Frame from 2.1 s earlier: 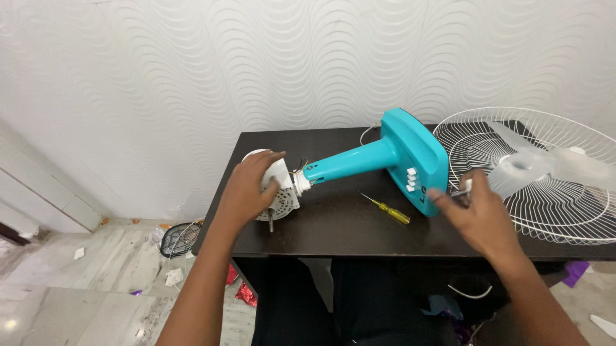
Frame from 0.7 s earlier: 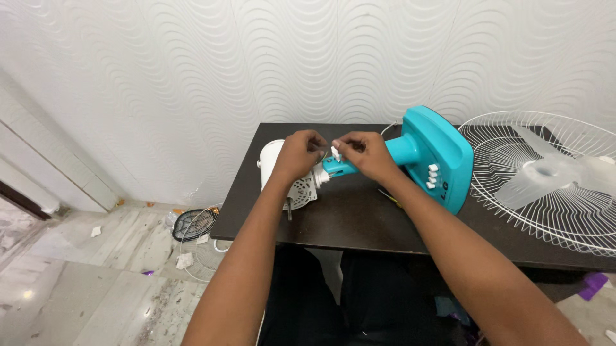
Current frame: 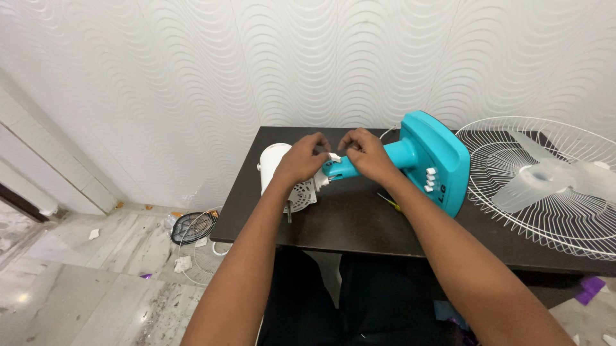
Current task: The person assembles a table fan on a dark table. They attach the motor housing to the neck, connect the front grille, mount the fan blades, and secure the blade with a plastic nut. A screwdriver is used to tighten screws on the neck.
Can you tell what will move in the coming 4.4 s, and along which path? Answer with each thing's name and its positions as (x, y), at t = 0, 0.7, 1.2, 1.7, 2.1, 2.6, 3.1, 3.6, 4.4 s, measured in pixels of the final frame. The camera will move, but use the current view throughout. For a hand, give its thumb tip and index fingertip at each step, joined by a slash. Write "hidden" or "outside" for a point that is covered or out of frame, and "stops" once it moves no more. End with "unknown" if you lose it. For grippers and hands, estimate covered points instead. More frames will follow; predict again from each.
left hand: (327, 157)/(324, 149) (327, 160)/(321, 154) (326, 161)/(320, 155) (327, 170)/(332, 155) (319, 156)/(324, 154) (323, 169)/(339, 164) (318, 162)/(328, 155) (322, 165)/(332, 166) (320, 162)/(327, 159)
right hand: (351, 151)/(342, 148) (336, 162)/(327, 151) (333, 162)/(339, 155) (346, 154)/(339, 153) (348, 158)/(342, 154) (348, 155)/(342, 152) (345, 158)/(339, 162) (348, 156)/(338, 154) (346, 155)/(343, 159)

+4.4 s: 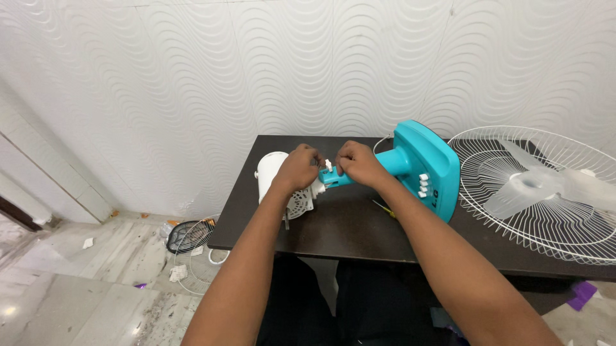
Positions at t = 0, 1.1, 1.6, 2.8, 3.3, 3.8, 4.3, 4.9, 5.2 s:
left hand: (315, 168)/(322, 165) (316, 171)/(325, 169) (316, 176)/(331, 173) (316, 180)/(333, 173) (317, 177)/(335, 162) (314, 174)/(328, 174) (316, 178)/(332, 163) (318, 178)/(332, 164) (318, 174)/(327, 171)
right hand: (342, 161)/(338, 165) (344, 162)/(335, 161) (344, 161)/(332, 155) (344, 160)/(337, 152) (345, 161)/(340, 157) (343, 163)/(338, 167) (342, 160)/(340, 156) (344, 160)/(340, 160) (344, 162)/(334, 159)

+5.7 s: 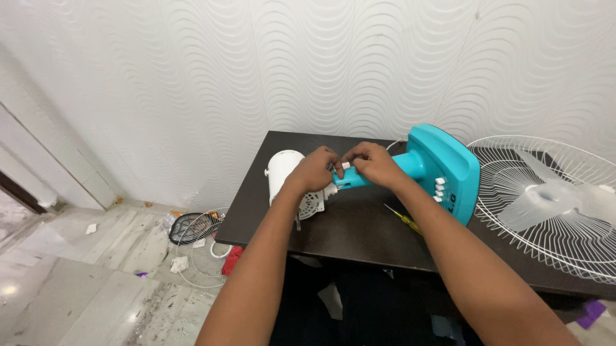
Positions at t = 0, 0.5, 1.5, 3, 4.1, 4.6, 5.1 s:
left hand: (327, 176)/(341, 176) (327, 180)/(344, 170) (328, 170)/(334, 165) (322, 180)/(341, 180) (326, 176)/(339, 177) stops

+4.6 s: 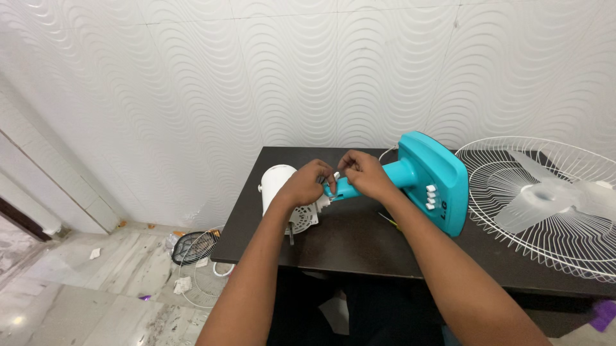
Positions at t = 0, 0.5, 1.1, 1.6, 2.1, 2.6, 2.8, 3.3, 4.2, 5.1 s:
teal fan stand with white motor: (394, 173) (394, 173) (394, 173) (394, 173) (394, 173) (394, 173) (394, 173) (399, 171) (371, 182) (376, 185)
bolt with white wing knob: (336, 176) (332, 181) (332, 177) (332, 177) (332, 177) (332, 177) (331, 178) (325, 180) stops
left hand: (319, 190)/(333, 190) (318, 191)/(335, 186) (314, 177)/(320, 170) (321, 176)/(321, 170) (320, 175)/(320, 169) (319, 175)/(319, 167) (320, 176)/(320, 166) (337, 203)/(327, 171) (338, 206)/(323, 181) (338, 206)/(323, 182)
right hand: (348, 171)/(343, 168) (348, 170)/(343, 166) (350, 172)/(344, 173) (352, 171)/(341, 163) (350, 171)/(346, 175) (352, 169)/(348, 173) (348, 171)/(338, 165) (337, 180)/(335, 175) (329, 174)/(333, 162) (336, 185)/(333, 171)

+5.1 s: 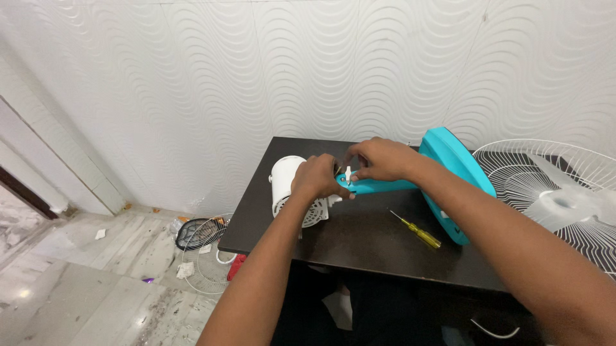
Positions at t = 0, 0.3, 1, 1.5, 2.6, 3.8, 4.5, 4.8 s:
teal fan stand with white motor: (392, 184) (414, 168) (393, 176) (405, 180) (419, 180) (418, 169) (420, 168) (423, 175)
bolt with white wing knob: (347, 174) (345, 169) (363, 158) stops
left hand: (352, 202)/(337, 177) (351, 201)/(334, 177) (351, 199)/(341, 162) (279, 230)/(283, 190) (310, 228)/(318, 218) (321, 133)/(314, 138) (341, 151)/(318, 119) (421, 208)/(416, 189)
right hand: (352, 181)/(349, 167) (342, 176)/(358, 173) (394, 150)/(407, 156) (515, 233)/(536, 215) (479, 182)/(506, 167) (473, 148)/(496, 136) (474, 164)/(500, 148) (507, 234)/(533, 209)

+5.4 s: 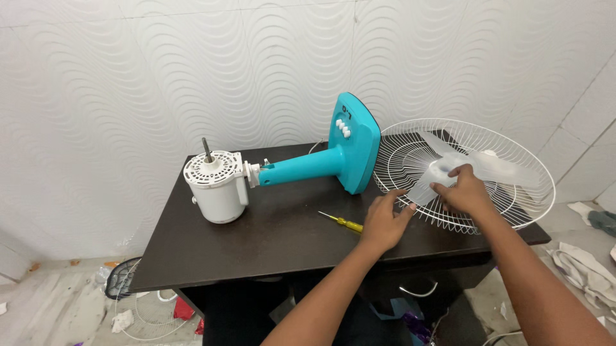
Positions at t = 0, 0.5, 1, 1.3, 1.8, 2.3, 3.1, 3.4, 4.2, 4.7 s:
white wire fan grille: (458, 177) (455, 177) (463, 179) (500, 167) (504, 93) (392, 59) (317, 142) (326, 176) (303, 242) (295, 244)
translucent fan blade: (452, 170) (471, 161) (556, 145) outside (532, 143) (452, 171) (413, 183) stops
white plastic cap nut: (489, 155) (489, 155) (489, 155) (542, 150) (574, 76) (455, 33) (379, 106) (384, 150) (394, 251) (375, 243)
white plastic ring nut: hidden (505, 170) (505, 170) (567, 165) (610, 88) (481, 41) (389, 129) (393, 185) (400, 295) (383, 296)
left hand: (415, 209)/(405, 192) (420, 222)/(401, 202) (438, 224)/(416, 208) (462, 209)/(436, 193) (453, 142)/(423, 126) (335, 126)/(311, 110) (261, 232)/(242, 219) (261, 285)/(240, 273) outside outside
right hand: (434, 186)/(454, 176) (489, 177)/(497, 158) (605, 197)/(614, 178) (607, 219)/(615, 204) (584, 226)/(591, 212) (494, 204)/(494, 191) (409, 125)/(425, 99) (351, 203)/(345, 142) (393, 283)/(372, 220) (370, 252)/(359, 228)

